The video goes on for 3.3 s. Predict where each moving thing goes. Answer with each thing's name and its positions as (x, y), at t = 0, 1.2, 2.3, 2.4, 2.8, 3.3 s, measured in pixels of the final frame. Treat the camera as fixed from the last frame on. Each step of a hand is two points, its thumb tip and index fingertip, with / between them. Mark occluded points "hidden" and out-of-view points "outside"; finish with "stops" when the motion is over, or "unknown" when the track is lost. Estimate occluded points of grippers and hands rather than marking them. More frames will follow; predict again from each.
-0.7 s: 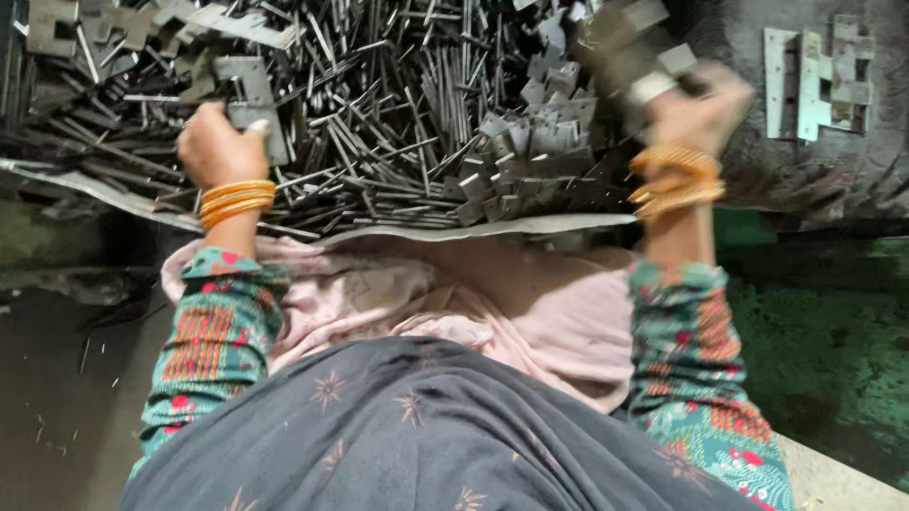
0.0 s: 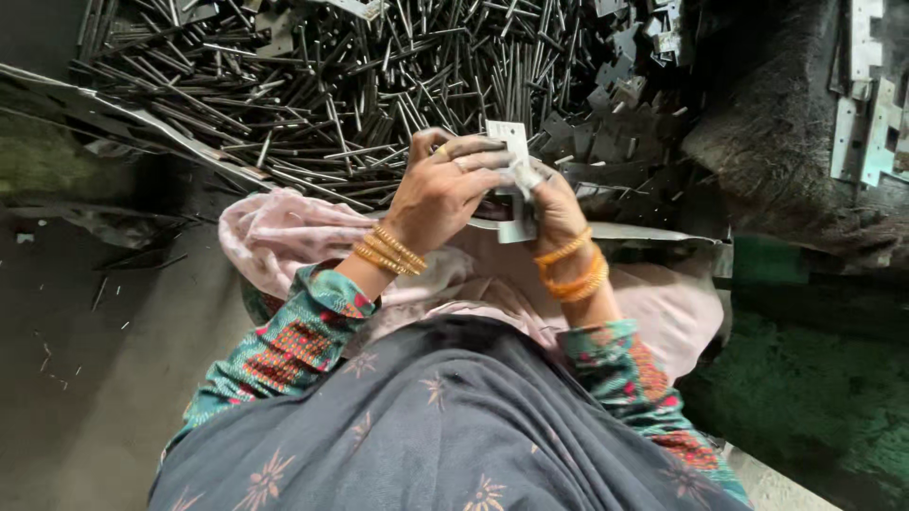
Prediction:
stack of metal hinge leaves: (514, 192) (806, 95) (556, 183) (556, 182) (543, 196) (464, 234)
left hand: (493, 185)/(509, 176) (402, 29)/(404, 40) (526, 235)/(551, 215) (525, 198)/(548, 178) (564, 149)/(568, 145) (441, 242)/(452, 222)
right hand: (539, 156)/(520, 150) (765, 74)/(834, 65) (579, 159)/(544, 148) (590, 157)/(544, 145) (593, 161)/(543, 140) (513, 194)/(539, 143)

